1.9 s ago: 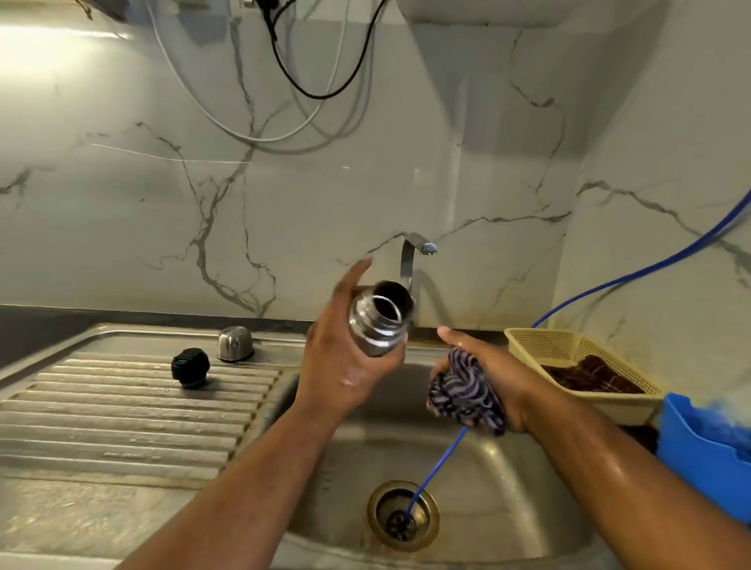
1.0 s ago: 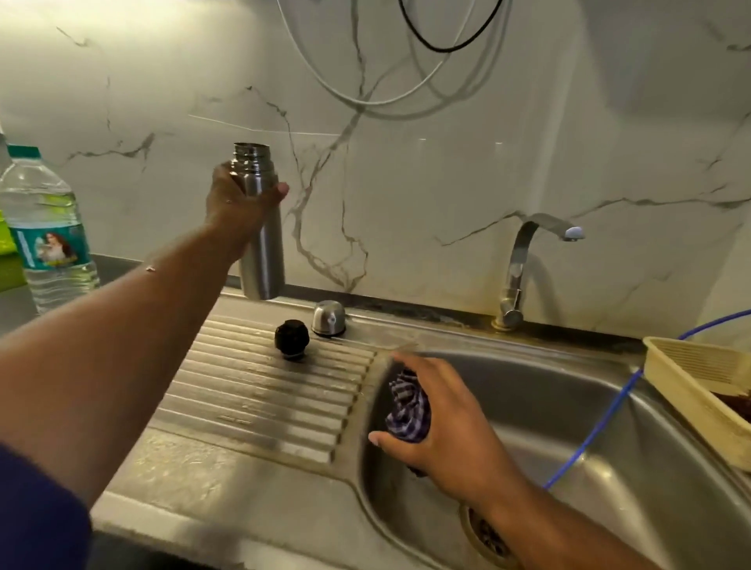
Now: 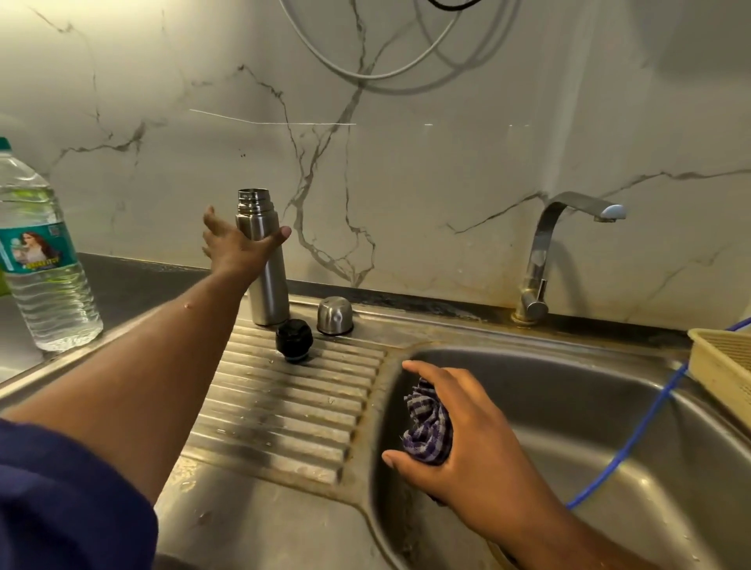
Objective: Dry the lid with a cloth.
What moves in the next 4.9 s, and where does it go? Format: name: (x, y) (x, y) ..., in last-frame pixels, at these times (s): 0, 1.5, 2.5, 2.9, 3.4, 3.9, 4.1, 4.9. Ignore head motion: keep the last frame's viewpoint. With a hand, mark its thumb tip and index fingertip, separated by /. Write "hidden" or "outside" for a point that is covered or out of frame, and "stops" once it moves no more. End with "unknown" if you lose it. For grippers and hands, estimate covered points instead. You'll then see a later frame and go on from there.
steel cup-shaped lid: (334, 315) (432, 291) (527, 356) (553, 374) hidden hidden hidden hidden
purple checked cloth: (427, 423) (515, 408) (640, 368) (605, 377) (602, 388) (579, 406) (594, 400) (616, 377)
left hand: (287, 229)/(218, 212) (455, 287)/(435, 292) (529, 332)/(527, 355) (537, 365)/(572, 393) (547, 336)/(595, 360) (535, 340)/(588, 374) (553, 343)/(598, 362) (586, 353)/(630, 380)
right hand: (384, 462)/(405, 358) (486, 367)/(497, 376) (655, 288)/(622, 317) (618, 342)/(631, 308) (561, 417)/(563, 332) (570, 410)/(551, 328) (576, 379)/(576, 315) (612, 353)/(589, 306)

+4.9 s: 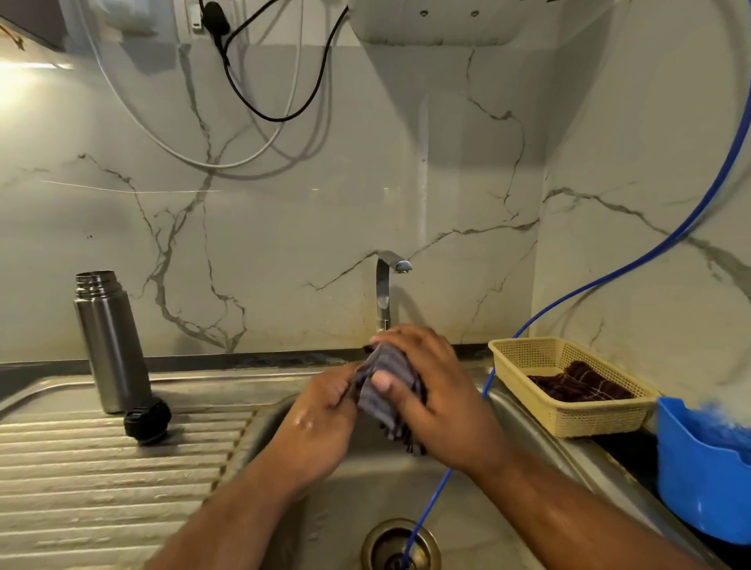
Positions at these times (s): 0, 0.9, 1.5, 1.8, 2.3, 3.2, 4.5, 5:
steel cup-shaped lid: hidden (394, 384) (404, 392) (410, 396) (436, 406) (373, 333) (411, 378) (382, 381)
purple checked cloth: (388, 388) (428, 369) (418, 370) (436, 397) (466, 408) (404, 372) (457, 401) (414, 398)
left hand: (370, 374)/(400, 388) (376, 364)/(410, 383) (406, 389)/(424, 396) (428, 411)/(451, 417) (425, 431)/(438, 433) (349, 342)/(367, 339) (415, 408)/(416, 423) (377, 356)/(401, 369)
right hand: (377, 370)/(372, 338) (407, 345)/(403, 345) (396, 361)/(404, 354) (421, 340)/(417, 371) (430, 355)/(423, 395) (413, 338)/(409, 318) (418, 343)/(411, 366) (392, 370)/(391, 346)

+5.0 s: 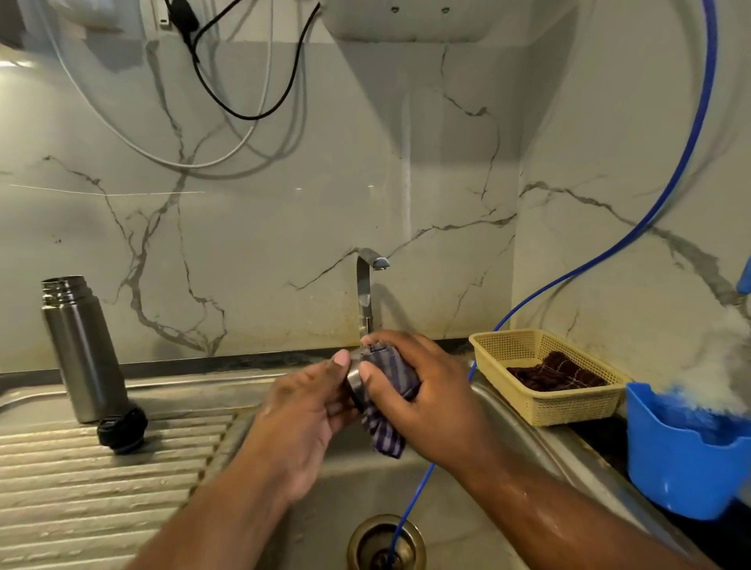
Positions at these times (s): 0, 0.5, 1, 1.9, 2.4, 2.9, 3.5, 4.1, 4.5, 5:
steel cup-shaped lid: (357, 378) (353, 378) (363, 368) (381, 365) (375, 360) (379, 366) (383, 372) (355, 385) (348, 375) (350, 390)
purple checked cloth: (388, 394) (386, 394) (396, 385) (410, 390) (397, 384) (407, 392) (412, 392) (404, 395) (403, 370) (379, 394)
left hand: (351, 353)/(376, 366) (343, 351)/(367, 360) (346, 351)/(375, 353) (369, 360)/(389, 355) (368, 365)/(388, 358) (386, 390)/(410, 396) (371, 362)/(391, 366) (376, 387)/(352, 362) (371, 404)/(353, 349) (339, 352)/(379, 393)
right hand: (365, 366)/(365, 343) (365, 366)/(365, 346) (377, 351)/(377, 345) (404, 324)/(387, 336) (387, 333)/(384, 343) (395, 334)/(395, 358) (416, 316)/(390, 350) (391, 340)/(394, 365) (397, 364)/(409, 332) (355, 426)/(348, 370)

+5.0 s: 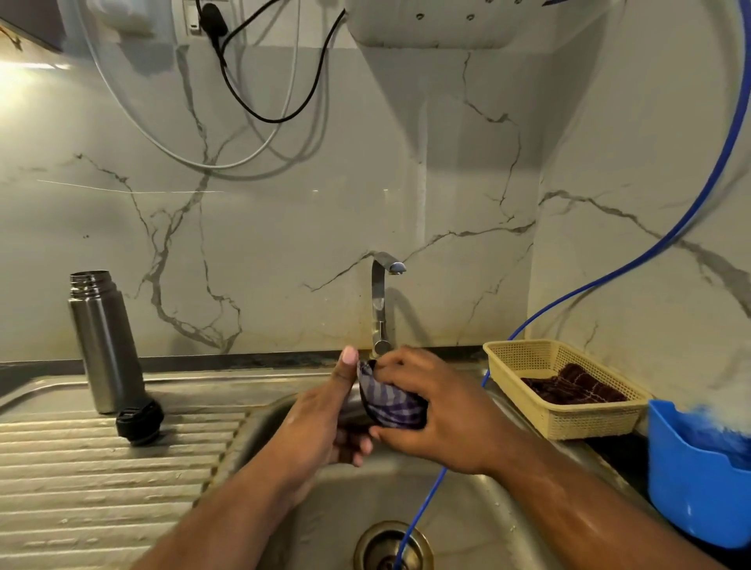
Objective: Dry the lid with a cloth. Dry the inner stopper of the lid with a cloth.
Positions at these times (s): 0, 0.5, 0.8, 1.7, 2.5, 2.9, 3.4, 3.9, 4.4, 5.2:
steel cup-shaped lid: (365, 394) (347, 394) (357, 369) (348, 364) (373, 396) (335, 375) (355, 376) (276, 367) (231, 357) (226, 382)
purple checked cloth: (393, 400) (376, 405) (397, 385) (356, 391) (415, 368) (388, 398) (415, 399) (376, 428) (347, 438) (349, 430)
left hand: (355, 356)/(393, 398) (337, 344)/(384, 391) (364, 361)/(386, 368) (370, 419)/(368, 362) (395, 440)/(380, 362) (368, 425)/(340, 354) (382, 407)/(359, 364) (292, 353)/(266, 358) (240, 377)/(227, 342) (249, 373)/(209, 364)
right hand: (368, 431)/(363, 374) (361, 439)/(357, 392) (369, 413)/(370, 369) (354, 411)/(349, 361) (407, 383)/(397, 359) (366, 412)/(381, 416) (403, 411)/(404, 403) (363, 440)/(369, 426) (340, 452)/(335, 418) (345, 442)/(341, 411)

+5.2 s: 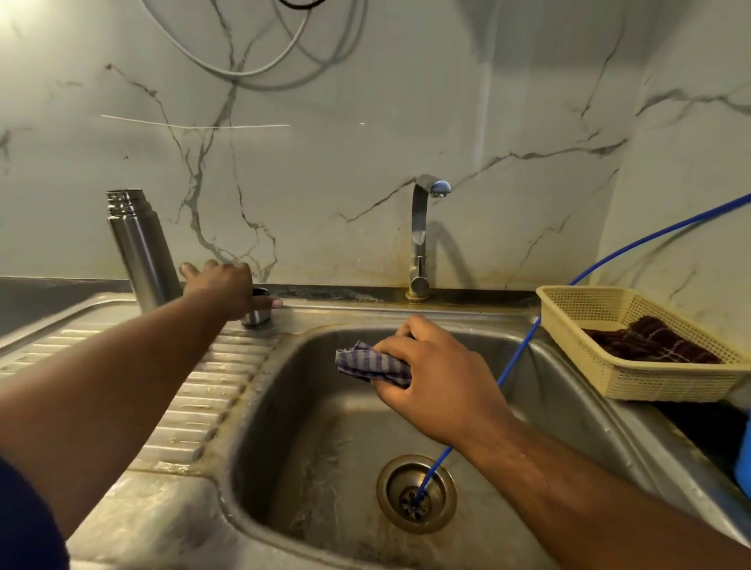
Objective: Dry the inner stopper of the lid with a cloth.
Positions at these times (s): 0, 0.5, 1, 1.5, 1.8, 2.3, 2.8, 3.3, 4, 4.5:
black inner stopper: hidden hidden (159, 336) (221, 283) (357, 243) (387, 328) (412, 326) (410, 312) (407, 288) (400, 290)
purple checked cloth: (373, 364) (372, 370) (385, 370) (413, 327) (441, 356) (477, 294) (412, 277) (414, 308) (459, 302) (452, 289)
left hand: (280, 301)/(242, 290) (246, 275)/(238, 272) (208, 335)/(179, 301) (260, 294)/(245, 261) (365, 246)/(358, 250) (389, 321)/(397, 317) (407, 312)/(424, 315) (390, 312)/(403, 309) (421, 299)/(419, 264) (413, 290)/(433, 294)
right hand: (368, 375)/(366, 344) (366, 384)/(365, 349) (375, 386)/(374, 358) (396, 332)/(410, 321) (452, 298)/(437, 314) (510, 239)/(514, 248) (423, 295)/(426, 292) (405, 345)/(402, 252) (436, 273)/(418, 283) (425, 289)/(431, 258)

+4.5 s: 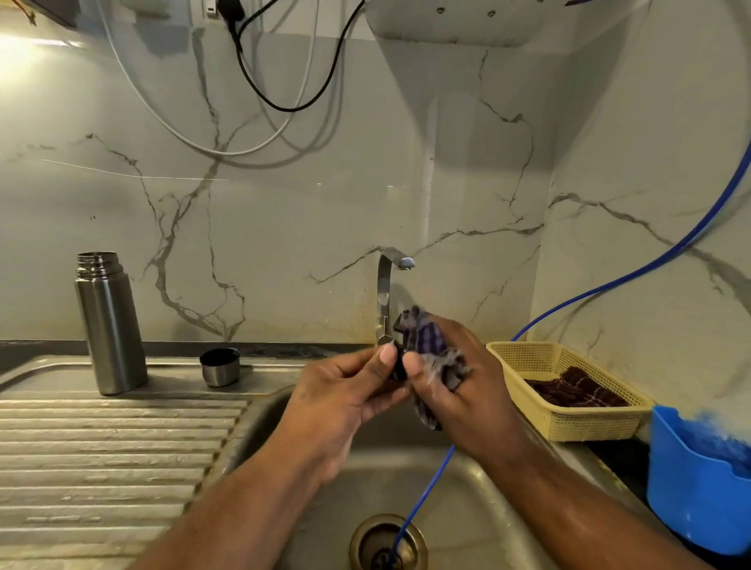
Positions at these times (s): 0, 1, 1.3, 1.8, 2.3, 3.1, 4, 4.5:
black inner stopper: (397, 362) (403, 361) (394, 375) (380, 397) (389, 367) (391, 373) (372, 390) (362, 422)
purple checked cloth: (427, 355) (435, 372) (413, 368) (406, 382) (420, 384) (421, 394) (424, 383) (389, 405)
left hand: (395, 356)/(409, 357) (400, 371)/(400, 340) (385, 359)/(404, 383) (383, 365)/(403, 390) (385, 357)/(402, 369) (402, 377)/(398, 362) (366, 350)/(394, 376) (348, 371)/(379, 404)
right hand: (406, 356)/(408, 328) (419, 334)/(404, 360) (393, 379)/(399, 340) (387, 388)/(388, 356) (397, 360)/(391, 348) (409, 347)/(394, 384) (408, 362)/(421, 330) (374, 394)/(374, 367)

